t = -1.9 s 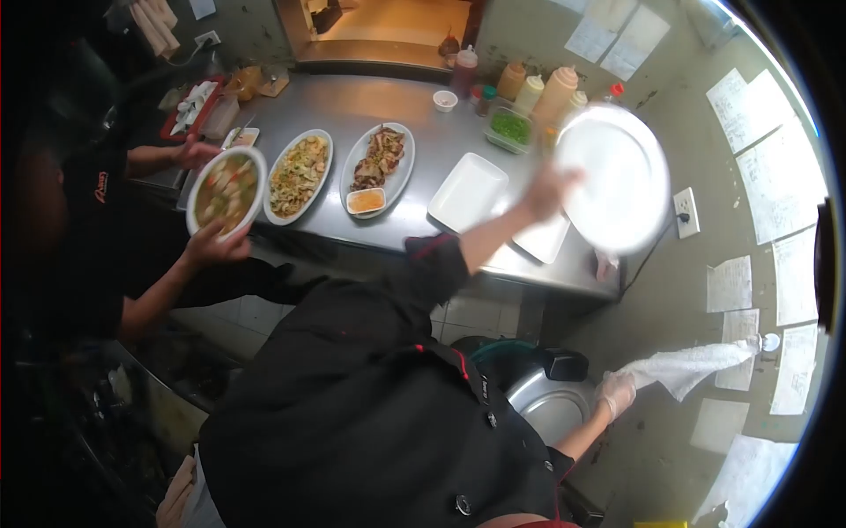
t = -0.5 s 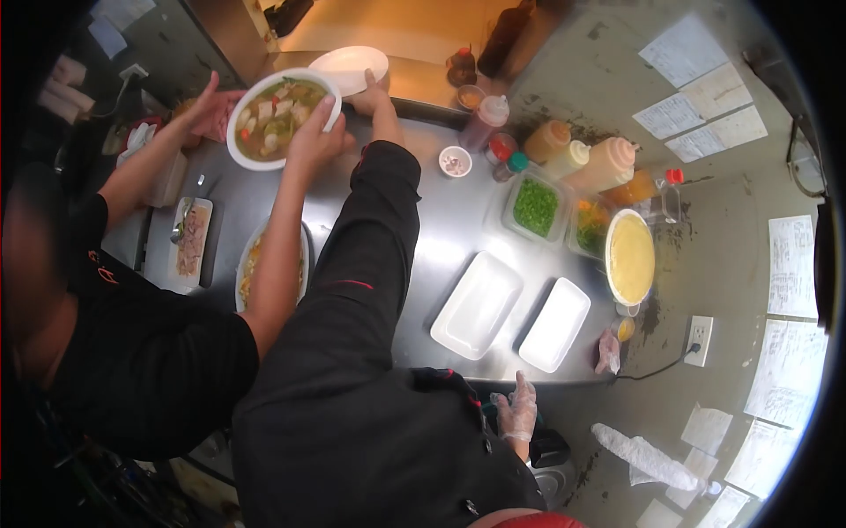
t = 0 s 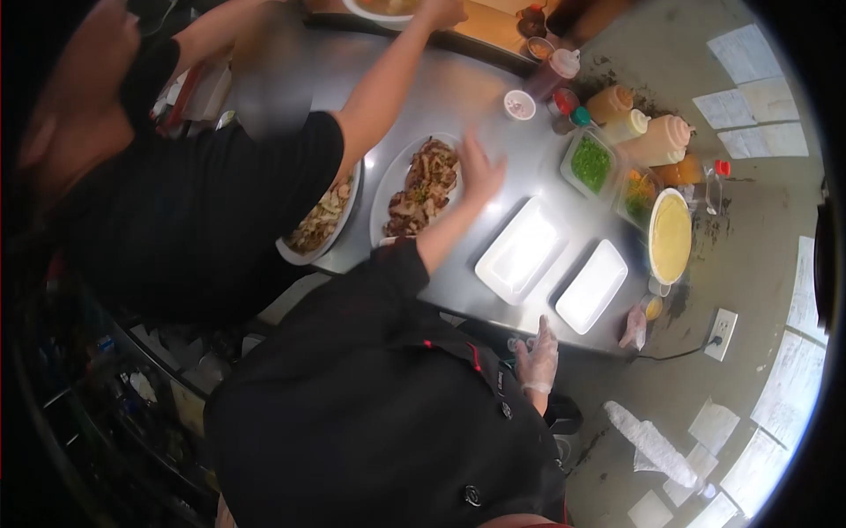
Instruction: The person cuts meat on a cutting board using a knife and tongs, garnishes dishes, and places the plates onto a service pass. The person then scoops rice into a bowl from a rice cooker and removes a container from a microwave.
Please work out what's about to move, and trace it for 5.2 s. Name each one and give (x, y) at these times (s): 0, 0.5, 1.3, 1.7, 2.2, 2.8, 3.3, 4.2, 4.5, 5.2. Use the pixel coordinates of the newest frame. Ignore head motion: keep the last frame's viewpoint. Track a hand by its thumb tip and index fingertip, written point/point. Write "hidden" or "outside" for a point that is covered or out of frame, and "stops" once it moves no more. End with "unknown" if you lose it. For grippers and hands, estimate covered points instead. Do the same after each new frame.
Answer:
oval plate of grilled meat with sauce cup: (420, 191) (420, 191) (424, 198) (455, 145) (477, 58) (487, 27) stops
oval plate of stir-fry: (324, 214) (324, 214) (324, 214) (324, 214) (324, 214) (324, 214) (324, 214) (312, 179) (321, 139) (307, 118)
left hand: (501, 156)/(472, 125) (386, 327)/(389, 311) (293, 326)/(288, 313) (305, 338)/(302, 328) (318, 348)/(318, 341) (313, 342)/(310, 334) (295, 291)/(292, 282) (308, 252)/(310, 246) (322, 207)/(326, 205) (277, 299)/(263, 281)
right hand: (520, 347)/(545, 318) (451, 326)/(452, 311) (448, 226)/(457, 214) (483, 173)/(494, 157) (502, 77)/(506, 71) (516, 48)/(520, 48) (410, 201)/(409, 197) (391, 255)/(386, 246) (406, 252)/(401, 244) (325, 270)/(328, 269)

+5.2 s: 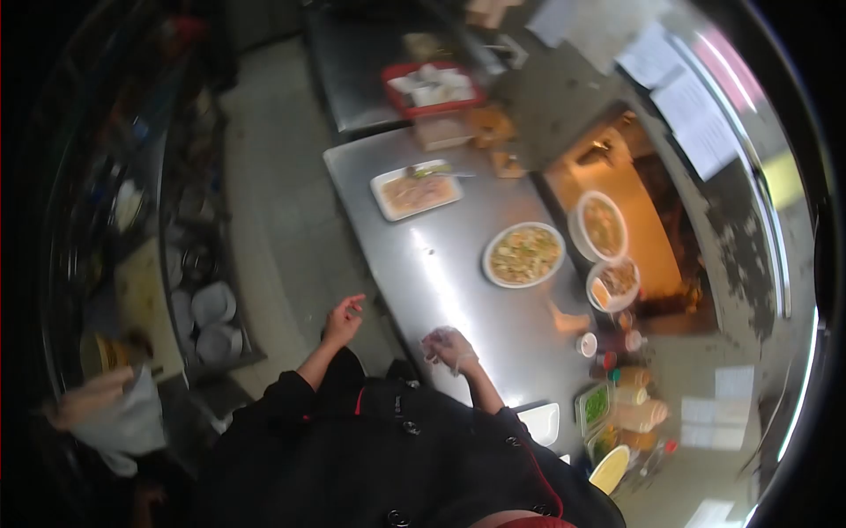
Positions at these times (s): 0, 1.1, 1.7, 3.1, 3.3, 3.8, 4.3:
left hand: (355, 318)/(361, 296) (159, 289)/(153, 287) (164, 275)/(169, 276) (179, 111)/(185, 113) (172, 103)/(177, 106) (128, 69)/(128, 73) (127, 60)/(125, 66)
right hand: (429, 343)/(425, 343) (191, 223)/(196, 224) (175, 196)/(175, 199) (214, 56)/(218, 57) (191, 52)/(193, 52) (173, 63)/(173, 65) (194, 49)/(193, 53)

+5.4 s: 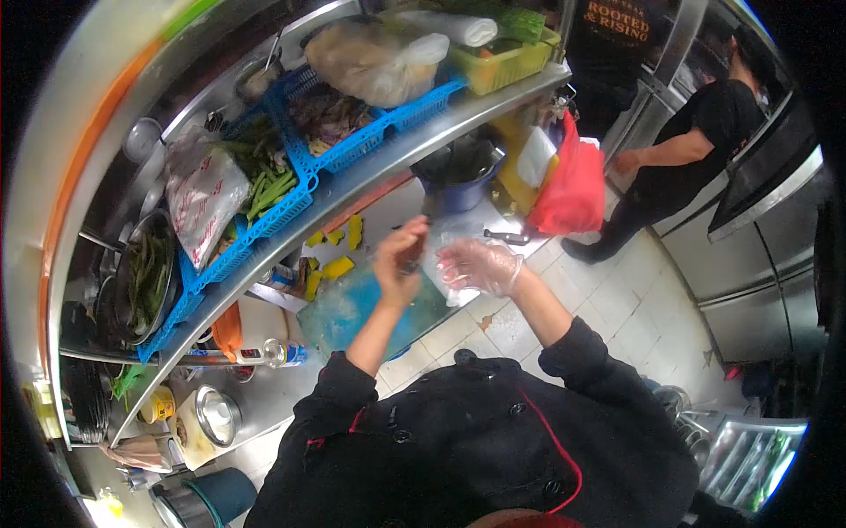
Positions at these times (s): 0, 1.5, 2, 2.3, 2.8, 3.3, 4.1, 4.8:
large chef's knife: (426, 224) (459, 222) (464, 216) (482, 278) (370, 381) (292, 484) (214, 510) (191, 490)
left hand: (425, 246)/(421, 235) (364, 361)/(357, 355) (376, 363)/(371, 357) (383, 356)/(378, 349) (330, 435)/(324, 431) outside/(297, 527) outside (162, 520)/(159, 516)
right hand: (458, 240)/(442, 253) (468, 275)/(469, 281) (479, 241)/(471, 259) (514, 316)/(509, 335) (419, 381)/(434, 382) (302, 484)/(315, 480) (214, 501)/(217, 497) (193, 492)/(196, 484)

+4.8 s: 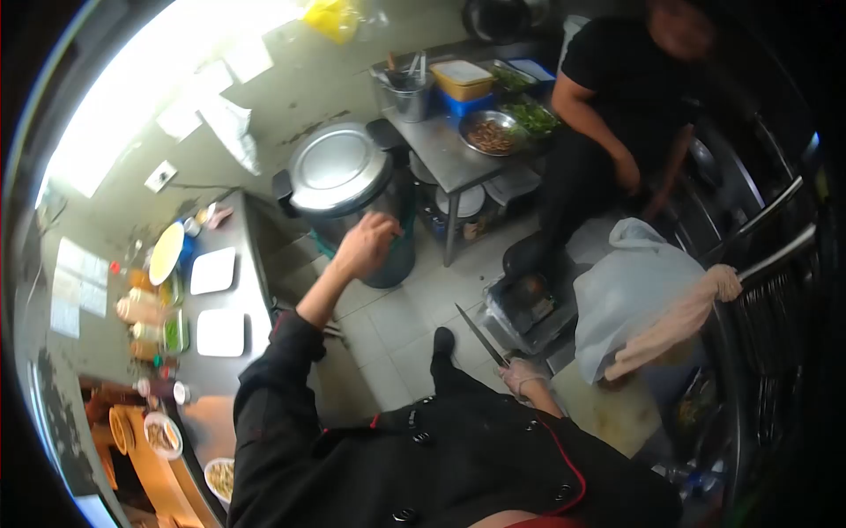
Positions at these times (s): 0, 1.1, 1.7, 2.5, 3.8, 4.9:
large chef's knife: (485, 339) (444, 251) (466, 317) (559, 476) (632, 462) (629, 462)
metal tongs: hidden (397, 81) (396, 97) (595, 393) (626, 415) (626, 418)
piece of grilled meat: (616, 382) (616, 382) (616, 382) (616, 382) (626, 418) (625, 417)
left hand: (387, 237)/(397, 230) (392, 77)/(384, 78) (388, 111)/(387, 105) (582, 390)/(582, 383) (618, 411)/(629, 406) (615, 417)/(625, 413)
right hand: (499, 369)/(511, 369) (433, 271)/(440, 288) (439, 341)/(440, 356) (519, 489)/(521, 492) (607, 496)/(616, 490) (596, 495)/(616, 485)

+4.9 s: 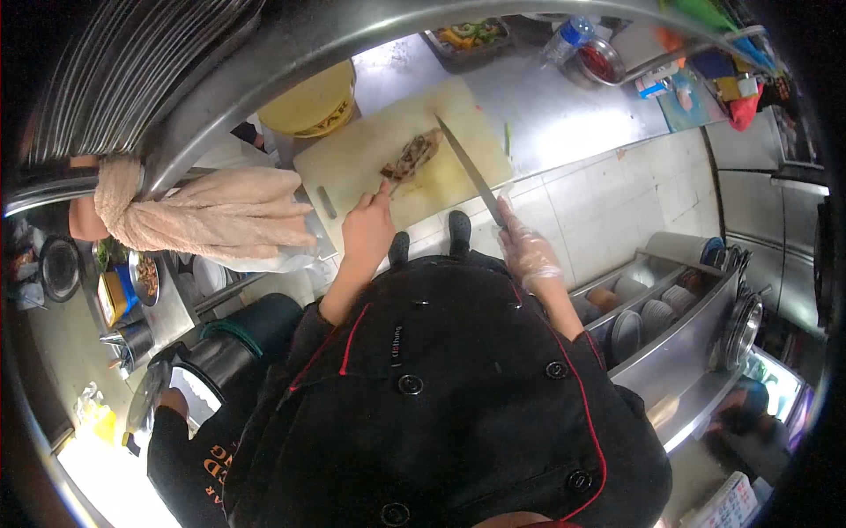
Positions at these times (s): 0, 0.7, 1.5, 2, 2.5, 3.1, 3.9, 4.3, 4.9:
large chef's knife: (473, 173) (444, 151) (433, 135) (424, 131) (426, 123) (419, 123) (414, 127) (414, 126) (411, 147)
metal tongs: (393, 183) (392, 169) (393, 169) (394, 171) (395, 170) (395, 170) (392, 172) (386, 168) (388, 182)
left hand: (383, 207)/(386, 184) (372, 195)/(379, 173) (376, 202)/(379, 177) (376, 201)/(381, 178) (375, 198)/(380, 175) (376, 204)/(380, 181) (374, 206)/(378, 182) (370, 197)/(370, 180) (368, 213)/(373, 201)
right hand: (505, 235)/(503, 200) (475, 221)/(472, 178) (456, 193)/(459, 153) (447, 201)/(443, 160) (452, 181)/(451, 139) (443, 189)/(442, 149) (446, 200)/(439, 161) (437, 185)/(436, 147) (443, 211)/(437, 171)

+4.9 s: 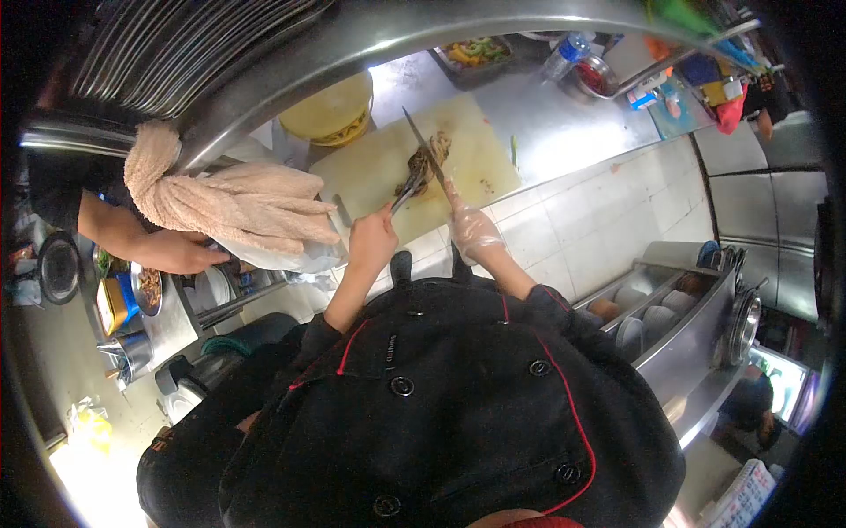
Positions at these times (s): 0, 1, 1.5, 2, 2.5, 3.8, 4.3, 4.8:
large chef's knife: (428, 156) (426, 153) (416, 165) (421, 153) (412, 147) (413, 162) (408, 152) (414, 145)
metal tongs: (407, 189) (390, 203) (394, 192) (395, 189) (394, 191) (395, 193) (395, 199) (388, 198)
left hand: (388, 218)/(391, 207) (370, 236)/(371, 220) (373, 224)/(375, 211) (371, 226)/(374, 207) (369, 230)/(374, 208) (372, 229)/(375, 210) (375, 237)/(380, 215) (364, 232)/(365, 214)
right hand: (459, 217)/(453, 179) (454, 215)/(452, 179) (446, 228)/(435, 191) (452, 218)/(448, 180) (448, 222)/(439, 182) (442, 236)/(438, 194) (433, 211)/(428, 171) (433, 195)/(434, 161)

